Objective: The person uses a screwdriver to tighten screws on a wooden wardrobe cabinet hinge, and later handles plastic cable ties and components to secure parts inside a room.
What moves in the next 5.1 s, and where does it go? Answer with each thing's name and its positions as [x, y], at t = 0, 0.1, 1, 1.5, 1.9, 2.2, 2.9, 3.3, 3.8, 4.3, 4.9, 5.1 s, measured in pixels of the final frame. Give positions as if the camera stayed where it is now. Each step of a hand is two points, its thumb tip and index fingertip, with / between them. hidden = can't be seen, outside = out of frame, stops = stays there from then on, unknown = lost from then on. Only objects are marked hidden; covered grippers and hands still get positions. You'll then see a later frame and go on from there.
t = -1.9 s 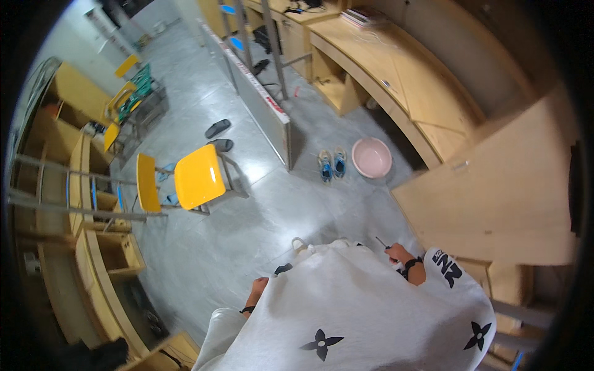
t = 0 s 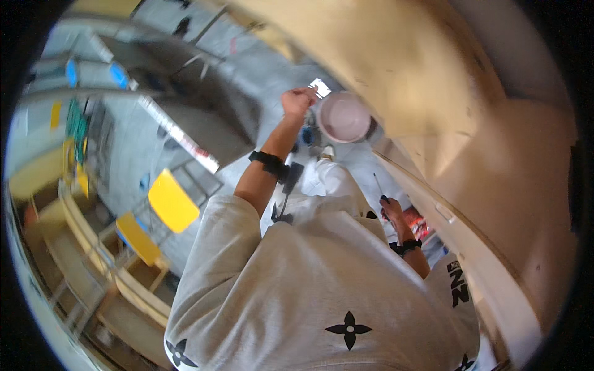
green-handled screwdriver: [383, 197] [383, 199] [327, 215] [294, 225] [288, 222] [288, 219] [285, 220] [301, 194] [379, 88] [378, 91] [227, 163] [221, 161]
small metal hinge: [319, 88] [312, 101] [162, 160] [161, 129] [162, 126] [162, 126] [164, 131] stops
left hand: [309, 85]/[307, 90] [301, 98]/[299, 102] [173, 156]/[174, 159] [173, 126]/[173, 128] [173, 123]/[175, 125] [173, 124]/[174, 127] [170, 121]/[176, 125] [148, 141]/[151, 143] [190, 191]/[192, 194] [223, 184]/[226, 182] [214, 179]/[215, 177] [207, 179]/[206, 171]
right hand: [379, 199]/[380, 205] [378, 199]/[379, 205] [325, 221]/[327, 226] [294, 226]/[297, 234] [286, 226]/[288, 233] [285, 222]/[288, 230] [283, 224]/[285, 231] [281, 199]/[288, 208] [376, 92]/[382, 95] [370, 94]/[380, 91] [214, 173]/[217, 171] [208, 172]/[210, 168]

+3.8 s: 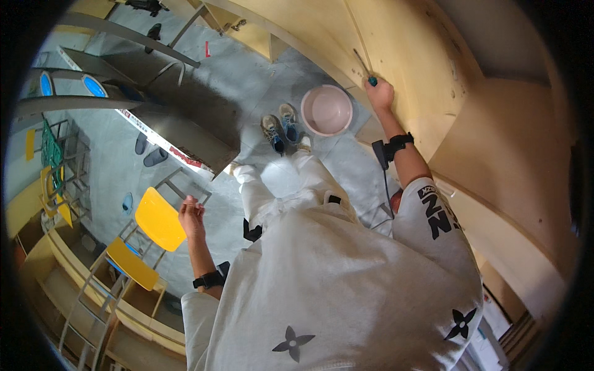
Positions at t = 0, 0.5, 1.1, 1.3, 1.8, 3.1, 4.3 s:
green-handled screwdriver: [369, 76] [368, 79] [243, 158] [237, 157] [211, 163] [176, 175] [170, 146]
left hand: [194, 197]/[196, 200] [231, 184]/[232, 182] [229, 177]/[230, 175] [223, 178]/[220, 171] [161, 179]/[163, 172] [151, 159]/[156, 153] [168, 144]/[173, 134]
right hand: [368, 80]/[372, 83] [362, 82]/[370, 79] [230, 171]/[231, 169] [223, 171]/[224, 166] [220, 172]/[202, 154] [183, 186]/[176, 170] [171, 149]/[170, 140]

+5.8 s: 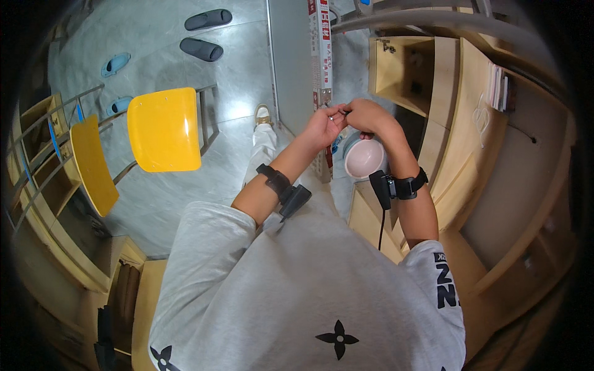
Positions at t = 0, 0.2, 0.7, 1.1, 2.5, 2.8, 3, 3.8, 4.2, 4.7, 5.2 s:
left hand: [338, 107]/[345, 105] [337, 103]/[342, 102] [340, 102]/[345, 100] [340, 101]/[344, 100] [329, 115]/[318, 93] [332, 117]/[320, 94] [326, 110]/[320, 95] [323, 103]/[320, 99] [324, 99]/[320, 97] stops
right hand: [345, 121]/[348, 120] [359, 121]/[360, 107] [373, 125]/[374, 113] [374, 117]/[376, 103] [358, 119]/[348, 105] [358, 115]/[355, 107] [365, 125]/[348, 110] [356, 113]/[359, 109] [354, 122]/[348, 112] [352, 110]/[354, 107] [355, 117]/[353, 111]

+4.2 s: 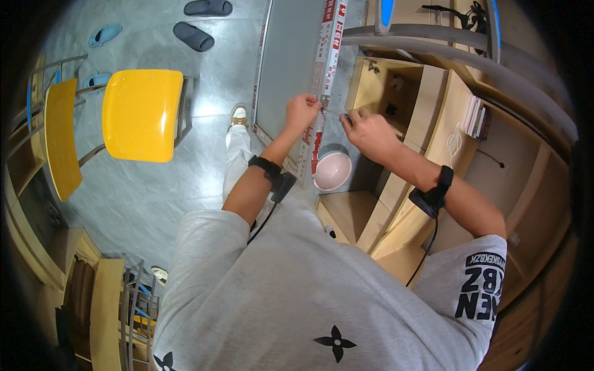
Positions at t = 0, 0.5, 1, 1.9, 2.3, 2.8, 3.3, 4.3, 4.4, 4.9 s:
right hand: [354, 128]/[350, 117] [352, 116]/[353, 114] [353, 124]/[352, 118] [361, 127]/[359, 112] [363, 128]/[361, 115] [364, 133]/[361, 116] [366, 129]/[361, 112] [351, 121]/[359, 121] [350, 121]/[360, 123] [351, 123]/[354, 120]

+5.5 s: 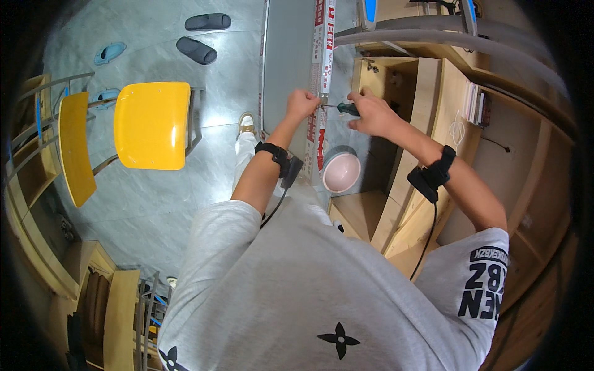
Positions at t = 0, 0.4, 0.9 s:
green-handled screwdriver: [344, 108] [343, 107] [370, 108]
right hand: [356, 114]/[354, 103] [364, 118]/[356, 106] [386, 116]/[390, 113]

